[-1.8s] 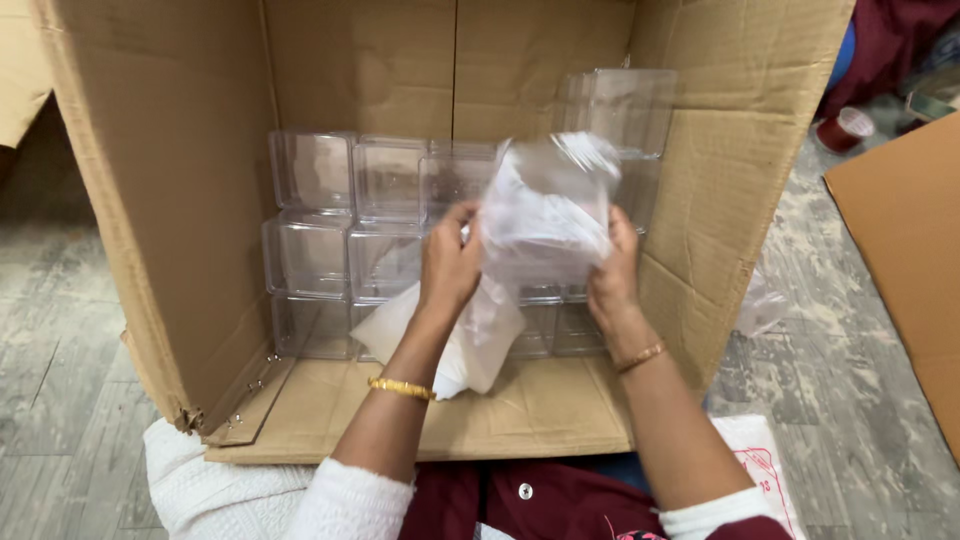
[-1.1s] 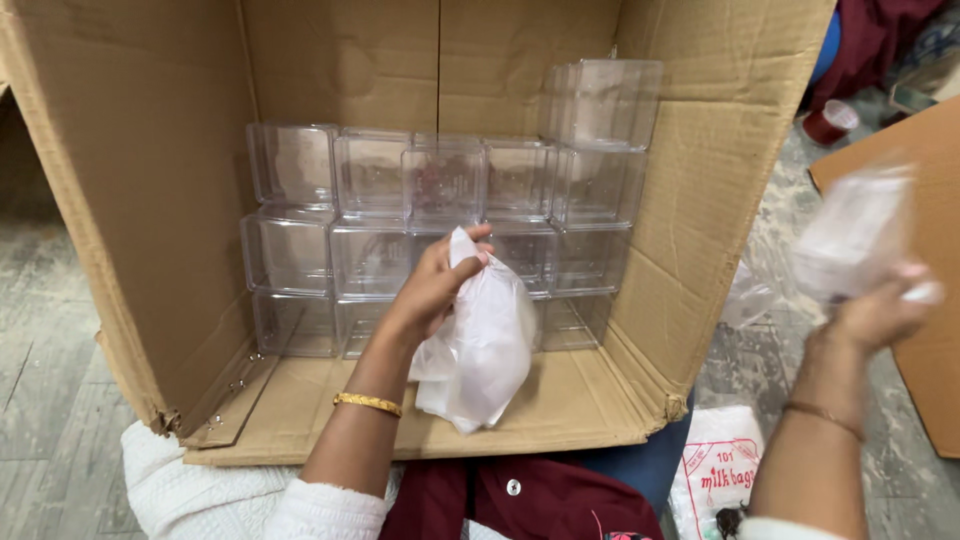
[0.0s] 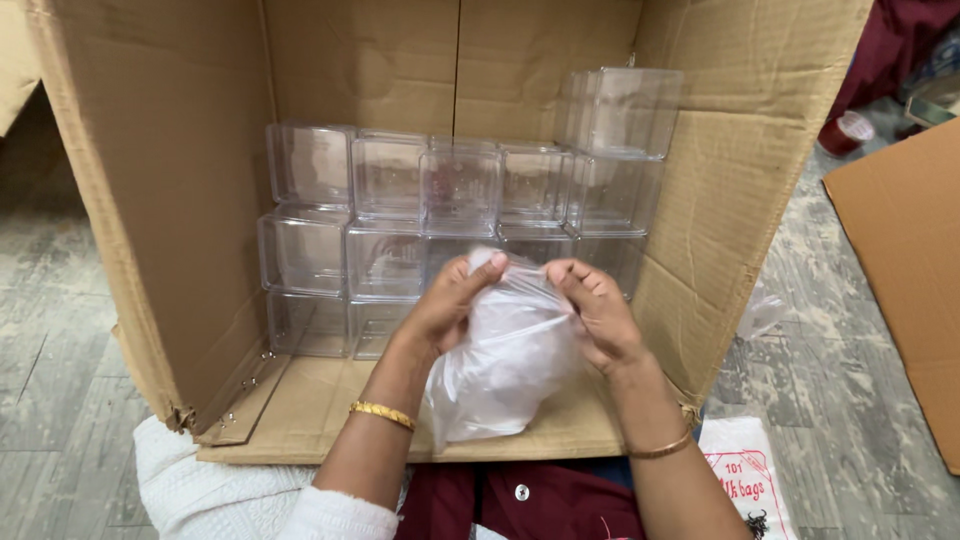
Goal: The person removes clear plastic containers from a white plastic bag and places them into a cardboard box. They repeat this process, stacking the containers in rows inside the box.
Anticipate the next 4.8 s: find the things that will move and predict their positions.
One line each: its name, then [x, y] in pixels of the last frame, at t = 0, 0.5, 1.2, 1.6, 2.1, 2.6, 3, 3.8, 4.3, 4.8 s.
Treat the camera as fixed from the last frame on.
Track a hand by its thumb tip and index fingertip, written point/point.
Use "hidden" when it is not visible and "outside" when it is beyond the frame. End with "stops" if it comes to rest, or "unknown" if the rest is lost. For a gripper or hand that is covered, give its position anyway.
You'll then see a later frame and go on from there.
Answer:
bunch of white plastic bags: [492, 368] [492, 377] [469, 393] [461, 372] [436, 374] [493, 366] [485, 373] [472, 364] [452, 363] [418, 301]
clear plastic container: [535, 249] [535, 249] [534, 274] [539, 279] [470, 388] [817, 283] hidden hidden hidden hidden
thin translucent plastic bag: [518, 330] [512, 340] [540, 304] [539, 288] [473, 382] [821, 276] hidden hidden hidden hidden
thin translucent plastic bag: hidden hidden hidden hidden hidden hidden hidden [479, 334] [470, 333] [458, 241]
left hand: [501, 260]/[513, 274] [510, 262]/[521, 280] [484, 255]/[504, 231] [482, 246]/[488, 244] [482, 246]/[482, 242] [497, 281]/[504, 270] [499, 269]/[508, 262] [457, 259]/[463, 279] [419, 249]/[429, 268] [408, 148]/[383, 136]
right hand: [553, 273]/[542, 276] [534, 276]/[527, 270] [575, 265]/[563, 232] [580, 251]/[566, 234] [504, 295]/[471, 284] [892, 286]/[880, 280] [840, 209]/[832, 205] [532, 245]/[511, 252] [515, 261]/[495, 294] [499, 157]/[478, 137]

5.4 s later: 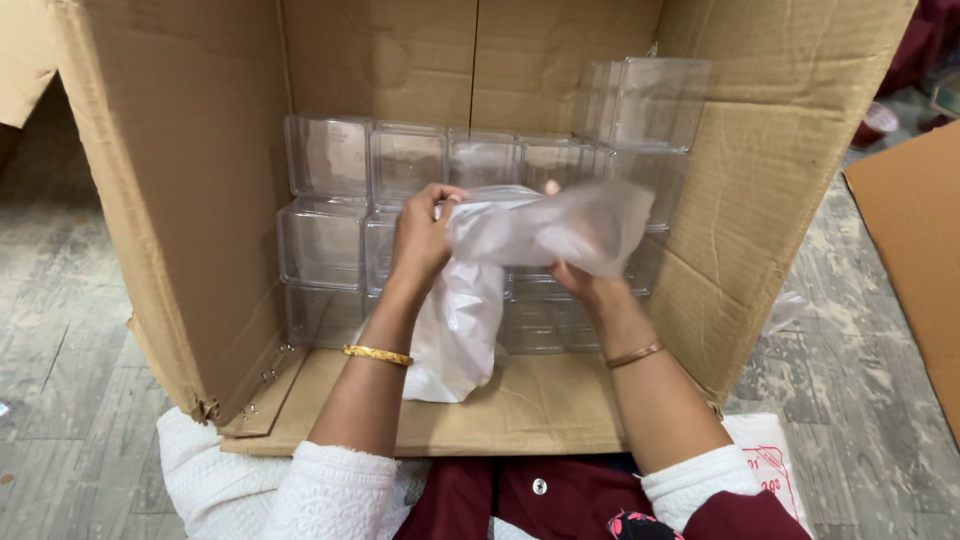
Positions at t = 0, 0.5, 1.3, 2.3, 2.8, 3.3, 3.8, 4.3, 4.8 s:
bunch of white plastic bags: [453, 330] [480, 349] [490, 342] [469, 367] [454, 359] [455, 367] [475, 385] [509, 360] [497, 360]
clear plastic container: [518, 233] [866, 306] hidden hidden hidden hidden hidden hidden hidden
thin translucent plastic bag: [552, 228] [896, 288] hidden hidden hidden hidden hidden hidden hidden
clear plastic container: hidden [486, 246] [486, 246] [486, 246] [480, 266] [488, 323] [528, 405] [797, 384] hidden
thin translucent plastic bag: hidden hidden hidden [493, 331] [486, 296] [518, 335] [535, 398] [798, 379] hidden
left hand: [456, 193]/[462, 196] [511, 275]/[513, 247] [502, 269]/[515, 265] [464, 257]/[474, 281] [437, 241]/[447, 214] [445, 278]/[450, 270] [534, 270]/[541, 269] [525, 281]/[530, 280] [506, 281]/[516, 287]
right hand: [548, 198]/[538, 191] outside/[941, 252] [779, 248]/[769, 232] [535, 275]/[527, 292] [527, 242]/[501, 213] [529, 287]/[524, 274] [575, 325]/[535, 325] [868, 388]/[856, 391] [831, 200]/[819, 193]

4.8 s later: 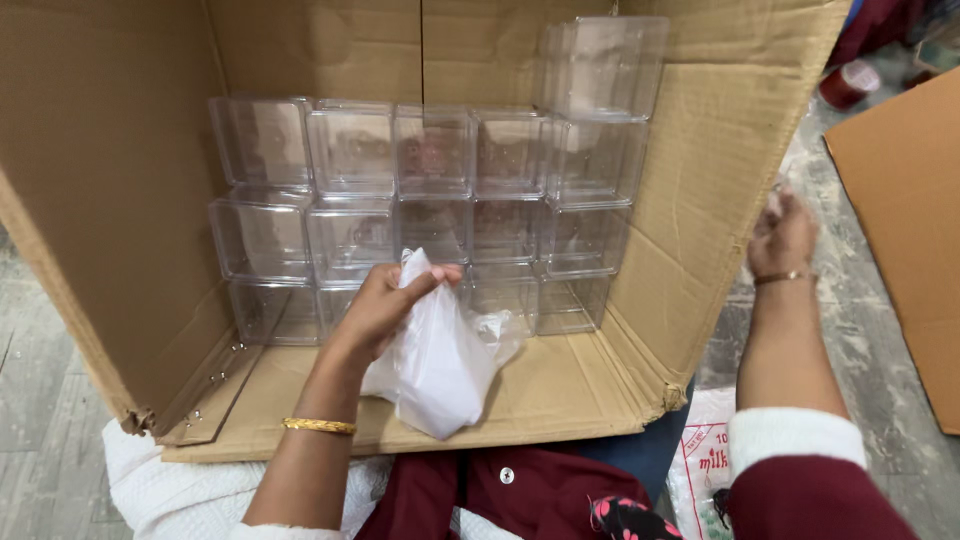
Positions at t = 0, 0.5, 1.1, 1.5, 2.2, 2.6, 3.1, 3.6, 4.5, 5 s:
bunch of white plastic bags: [435, 357] [437, 356] [414, 373] [372, 347] [389, 365] [385, 377] [431, 367] [429, 350] [407, 390] [463, 369]
clear plastic container: [351, 245] [351, 245] [351, 245] [351, 245] [453, 280] [467, 383] [815, 364] hidden hidden hidden
thin translucent plastic bag: hidden hidden [440, 331] [389, 272] [494, 274] [456, 372] [824, 361] hidden hidden hidden
thin translucent plastic bag: hidden hidden hidden hidden hidden hidden hidden hidden [456, 351] [496, 331]
left hand: [440, 272]/[455, 277] [450, 274]/[465, 271] [403, 267]/[421, 289] [327, 242]/[316, 242] [385, 266]/[394, 259] [425, 250]/[427, 256] [437, 287]/[448, 279] [421, 267]/[443, 266] [421, 297]/[428, 313] [452, 303]/[458, 282]
right hand: [794, 167]/[783, 160] [458, 313]/[457, 286] [474, 270]/[461, 286] [414, 208]/[405, 204] [473, 263]/[467, 256] [466, 295]/[429, 310] [883, 324]/[852, 325] [844, 208]/[882, 181] [491, 298]/[484, 308] [536, 292]/[526, 266]

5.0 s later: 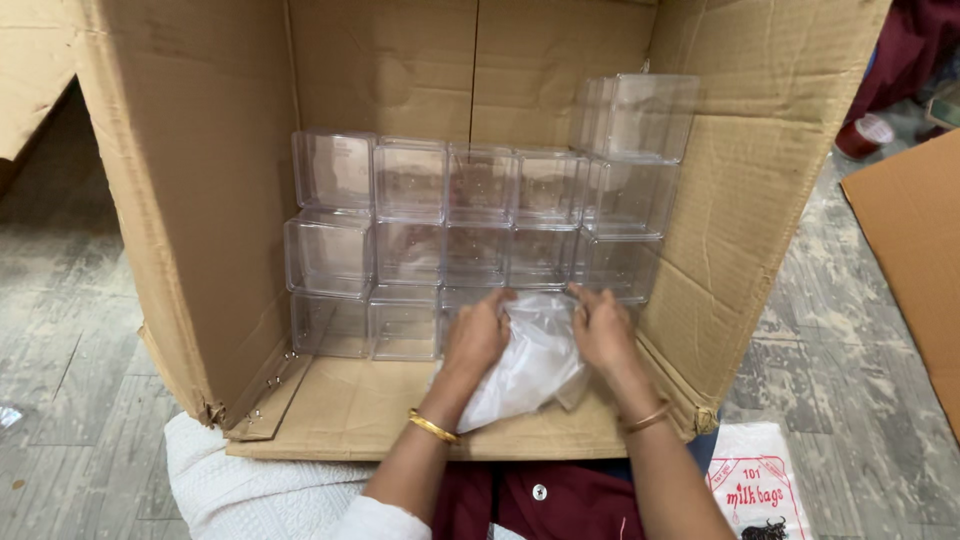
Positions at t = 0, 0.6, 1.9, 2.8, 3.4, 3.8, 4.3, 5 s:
bunch of white plastic bags: [513, 378] [477, 382] [296, 491] [299, 432] [284, 403] [324, 283] [303, 248] [342, 386]
clear plastic container: [540, 318] [521, 345] [871, 354] hidden hidden hidden hidden hidden
thin translucent plastic bag: [543, 345] [515, 368] [871, 344] hidden hidden hidden hidden hidden
clear plastic container: [648, 118] [648, 118] [648, 118] [650, 115] [612, 112] [545, 99] [517, 98] [465, 308]
clear plastic container: [334, 171] [334, 171] [334, 171] [334, 171] [334, 171] [332, 166] [324, 154] [344, 230]
left hand: [505, 317]/[510, 298] [478, 307]/[488, 286] [362, 397]/[409, 359] [323, 320]/[314, 294] [290, 274]/[262, 242] [321, 179]/[284, 113] [282, 144]/[271, 102] [393, 330]/[391, 279]
right hand: [580, 311]/[571, 288] [572, 302]/[563, 286] [886, 324]/[872, 313] [632, 96]/[702, 30] [596, 106]/[596, 70] [537, 100]/[551, 61] [520, 104]/[523, 39] [494, 339]/[473, 266]

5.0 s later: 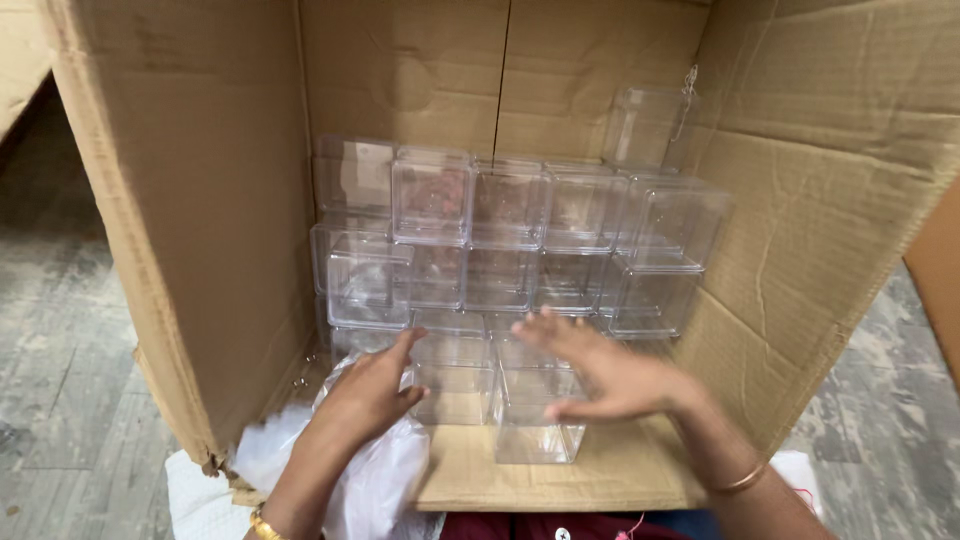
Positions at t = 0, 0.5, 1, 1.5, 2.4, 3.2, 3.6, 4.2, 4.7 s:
bunch of white plastic bags: [367, 457] [355, 445] [361, 459] [364, 460] [363, 427] [355, 485] [343, 472] [345, 503] outside
clear plastic container: [370, 285] [370, 285] [370, 285] [370, 285] [393, 296] [408, 392] [493, 420] stops
clear plastic container: [672, 225] [668, 229] [667, 229] [664, 232] [663, 409] stops
clear plastic container: [648, 131] [648, 131] [648, 131] [648, 131] [646, 137] [648, 216] [650, 216] [701, 484] [775, 512]
left hand: [423, 389]/[420, 329] [322, 357]/[322, 346] [367, 374]/[376, 355] [359, 372]/[369, 360] [384, 308]/[335, 249] [397, 406]/[368, 337] [481, 444]/[454, 375] [468, 467]/[448, 414] [405, 497]/[390, 448]
right hand: [544, 416]/[516, 323] [662, 254]/[650, 171] [660, 250]/[644, 163] [654, 252]/[640, 160] [656, 181]/[657, 138] [635, 234]/[610, 165] [640, 234]/[618, 149] outside/[688, 409] outside/[742, 415]

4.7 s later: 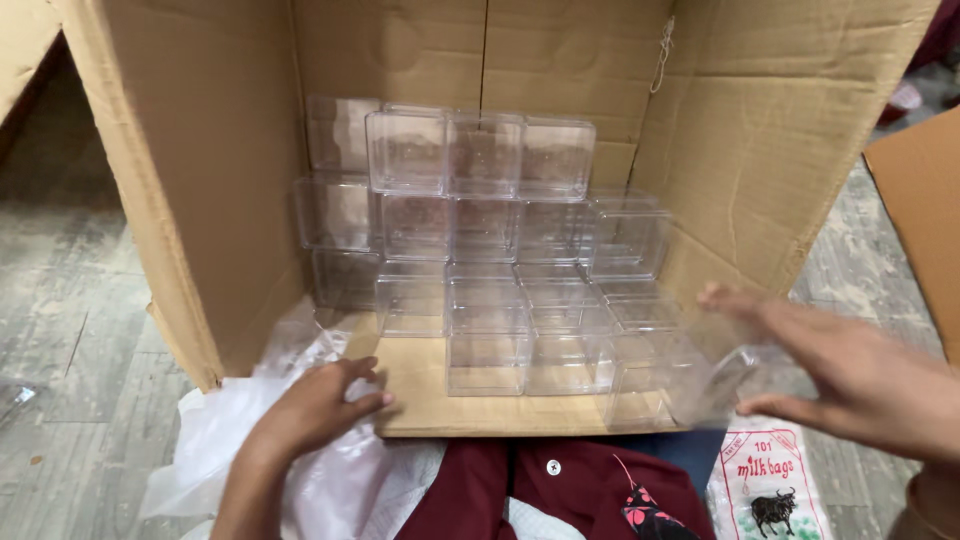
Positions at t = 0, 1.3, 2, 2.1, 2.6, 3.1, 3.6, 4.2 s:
bunch of white plastic bags: [300, 450] [331, 240] [303, 384] [286, 403] [119, 487] [202, 482] [216, 495] [227, 493]
clear plastic container: [408, 152] [408, 145] [364, 310] [371, 319] hidden hidden hidden hidden
clear plastic container: [557, 159] [558, 151] [581, 126] [599, 104] [382, 370] [404, 385] stops
clear plastic container: hidden hidden [478, 142] [478, 142] [478, 142] [478, 142] [479, 146] [480, 352]
left hand: [396, 400]/[383, 364] [377, 156]/[356, 80] [375, 310]/[367, 255] [381, 325]/[367, 262] [130, 462]/[119, 396] [352, 411]/[336, 343] [356, 411]/[338, 339] [363, 413]/[350, 349]
right hand: [723, 409]/[690, 291] [555, 154]/[554, 98] [570, 136]/[595, 61] [577, 122]/[622, 32] [365, 385]/[367, 283] [430, 224]/[440, 144] [487, 171]/[495, 110] [505, 388]/[479, 299]

